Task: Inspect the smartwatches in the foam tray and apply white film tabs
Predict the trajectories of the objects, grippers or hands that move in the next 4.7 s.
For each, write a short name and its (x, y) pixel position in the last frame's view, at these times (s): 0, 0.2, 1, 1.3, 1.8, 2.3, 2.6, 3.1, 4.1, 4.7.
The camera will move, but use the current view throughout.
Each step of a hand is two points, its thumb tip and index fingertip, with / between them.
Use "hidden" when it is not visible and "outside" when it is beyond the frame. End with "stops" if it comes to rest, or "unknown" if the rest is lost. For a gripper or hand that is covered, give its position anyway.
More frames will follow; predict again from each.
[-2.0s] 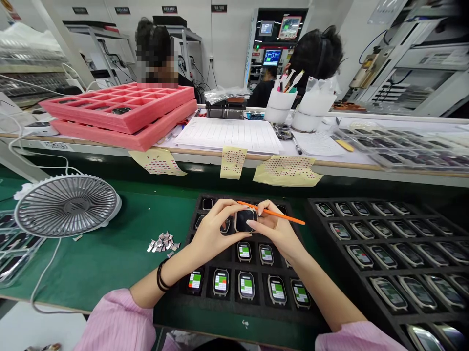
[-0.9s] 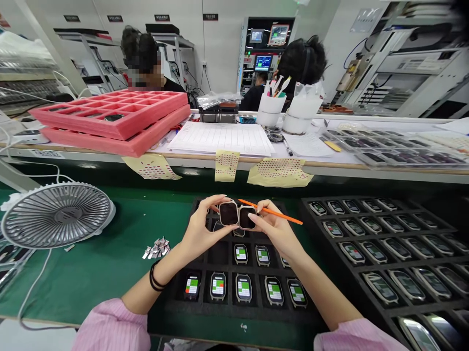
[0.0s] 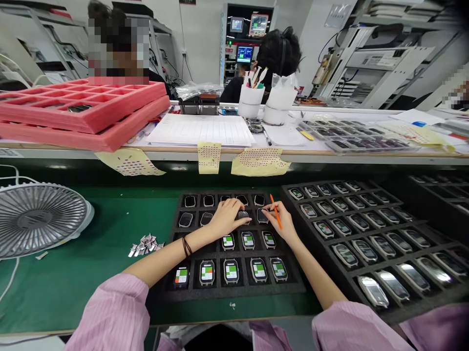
orange stick tool: (276, 212) (273, 213) (259, 232) (255, 234) (259, 233) (258, 194) (249, 193) stops
silver smartwatch with test screen: (228, 241) (228, 241) (231, 242) (232, 242) (231, 239) (215, 203) (211, 203) stops
silver smartwatch with test screen: (248, 240) (248, 240) (245, 241) (245, 240) (246, 238) (239, 195) (232, 196) stops
left hand: (249, 220)/(242, 213) (236, 224)/(231, 222) (230, 237)/(232, 237) (235, 241)/(236, 237) (231, 249)/(234, 231) (221, 207)/(221, 196) (215, 198)/(219, 195) (218, 203)/(218, 196) (214, 200)/(218, 193) (219, 207)/(218, 193)
right hand: (262, 210)/(272, 211) (261, 213)/(271, 214) (245, 236)/(245, 230) (239, 237)/(241, 234) (248, 231)/(245, 231) (240, 202)/(240, 188) (232, 200)/(232, 189) (236, 197)/(232, 191) (238, 194)/(233, 191) (232, 202)/(231, 191)

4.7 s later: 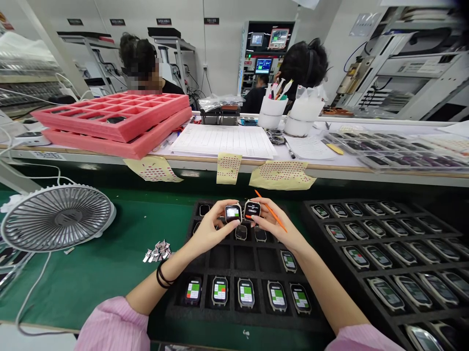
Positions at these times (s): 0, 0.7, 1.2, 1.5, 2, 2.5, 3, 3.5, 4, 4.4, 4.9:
left hand: (239, 220)/(237, 205) (232, 208)/(237, 209) (237, 219)/(234, 204) (233, 212)/(235, 209) (234, 211)/(236, 208) (237, 218)/(236, 204) (231, 208)/(231, 210) (237, 217)/(230, 208) (231, 207)/(226, 209) (237, 219)/(230, 206) (236, 217)/(231, 204)
right hand: (253, 217)/(251, 204) (257, 208)/(252, 208) (251, 218)/(250, 204) (255, 209)/(252, 206) (254, 209)/(253, 207) (252, 214)/(250, 205) (254, 211)/(252, 206) (258, 205)/(253, 206) (251, 218)/(248, 206) (258, 205)/(255, 206) (253, 216)/(251, 204)

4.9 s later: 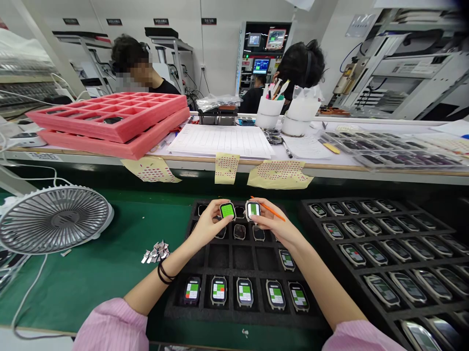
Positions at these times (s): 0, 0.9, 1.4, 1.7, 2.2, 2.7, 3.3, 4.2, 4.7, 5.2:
orange stick tool: (270, 209) (271, 208) (268, 210) (271, 208) (263, 214) (261, 218) (266, 225) (297, 235) (298, 238) (295, 239)
silver smartwatch with test screen: (228, 211) (229, 213) (227, 212) (228, 211) (235, 219) (236, 227) (241, 232) (233, 226) stops
silver smartwatch with test screen: (254, 210) (256, 212) (251, 209) (256, 209) (248, 218) (245, 227) (250, 231) (243, 224) (245, 225) (246, 226)
left hand: (234, 217)/(229, 204) (234, 215)/(231, 207) (234, 215)/(230, 206) (234, 216)/(230, 205) (240, 230)/(241, 209) (242, 234)/(243, 219) (247, 239)/(250, 221) (243, 235)/(243, 214) stops
right hand: (251, 216)/(249, 204) (257, 203)/(252, 207) (252, 215)/(249, 203) (251, 212)/(251, 204) (249, 212)/(243, 208) (243, 232)/(237, 213) (246, 236)/(238, 220) (297, 219)/(269, 236) (291, 221)/(264, 237) (287, 222)/(261, 239)

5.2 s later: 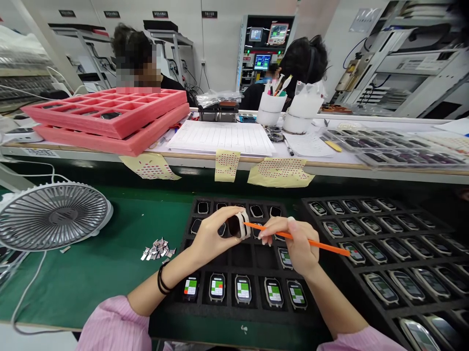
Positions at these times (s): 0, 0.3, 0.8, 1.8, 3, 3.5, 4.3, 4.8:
orange stick tool: (296, 238) (301, 229) (297, 225) (305, 252) (275, 210) (270, 207) stops
silver smartwatch with test screen: (235, 226) (232, 222) (196, 246) (219, 253) stops
silver smartwatch with test screen: (246, 224) (242, 221) (204, 247) (195, 252) stops
purple smartwatch: (190, 287) (190, 287) (190, 287) (189, 288) (218, 213) (226, 206) stops
silver smartwatch with test screen: (284, 257) (284, 257) (284, 257) (286, 259) (256, 212) (252, 207) (248, 210) (249, 210)
left hand: (243, 233)/(245, 213) (236, 232)/(238, 211) (205, 262)/(205, 240) (192, 277)/(194, 277) (229, 226)/(224, 196) (232, 212)/(231, 192) (232, 210)/(234, 201) (228, 205)/(232, 196)
right hand: (288, 220)/(261, 238) (298, 214)/(270, 228) (284, 212)/(266, 223) (284, 249)/(285, 243) (253, 226)/(250, 199) (247, 216)/(249, 197) (253, 209)/(246, 200) (254, 209)/(246, 200)

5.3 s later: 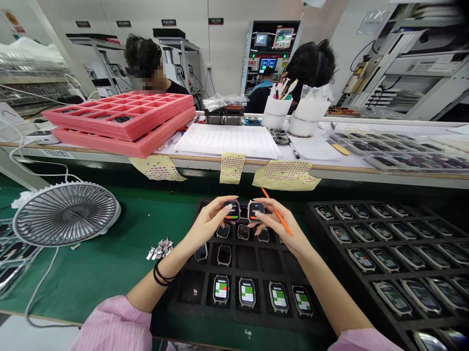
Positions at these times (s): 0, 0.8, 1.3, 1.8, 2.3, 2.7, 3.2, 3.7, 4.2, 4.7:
left hand: (232, 205)/(238, 198) (237, 214)/(239, 198) (237, 213)/(239, 199) (233, 207)/(239, 200) (234, 210)/(238, 198) (233, 209)/(237, 201) (237, 212)/(237, 201) (236, 211)/(235, 205) (234, 209)/(237, 196) (233, 207)/(238, 194)

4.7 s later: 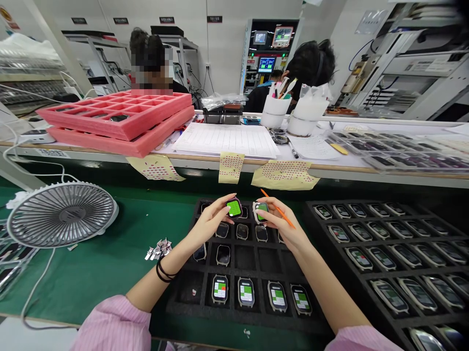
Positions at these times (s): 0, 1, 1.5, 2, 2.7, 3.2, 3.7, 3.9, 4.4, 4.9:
orange stick tool: (278, 209) (280, 208) (266, 219) (268, 221) (267, 226) (299, 218) (320, 252) (319, 253) (323, 257) (315, 255)
purple smartwatch: (234, 208) (232, 209) (241, 223) (242, 231) (245, 234) (242, 230) (241, 230) (242, 230) (245, 232) (245, 233)
silver smartwatch with test screen: (261, 213) (263, 212) (251, 220) (252, 228) (255, 230) (252, 227) (252, 228) (252, 228) (255, 229) (256, 229)
left hand: (232, 207)/(237, 194) (230, 205)/(237, 196) (241, 228)/(246, 209) (248, 238)/(250, 219) (245, 237)/(257, 221) (243, 237)/(252, 215) (243, 239)/(250, 215) (244, 241)/(251, 215) (243, 240)/(254, 217) (245, 240)/(256, 218)
right hand: (258, 210)/(256, 204) (263, 203)/(260, 204) (250, 216)/(242, 206) (250, 237)/(241, 212) (247, 243)/(242, 223) (295, 215)/(274, 198) (322, 235)/(281, 245) (320, 237)/(281, 245) (318, 238)/(280, 248) (311, 235)/(276, 247)

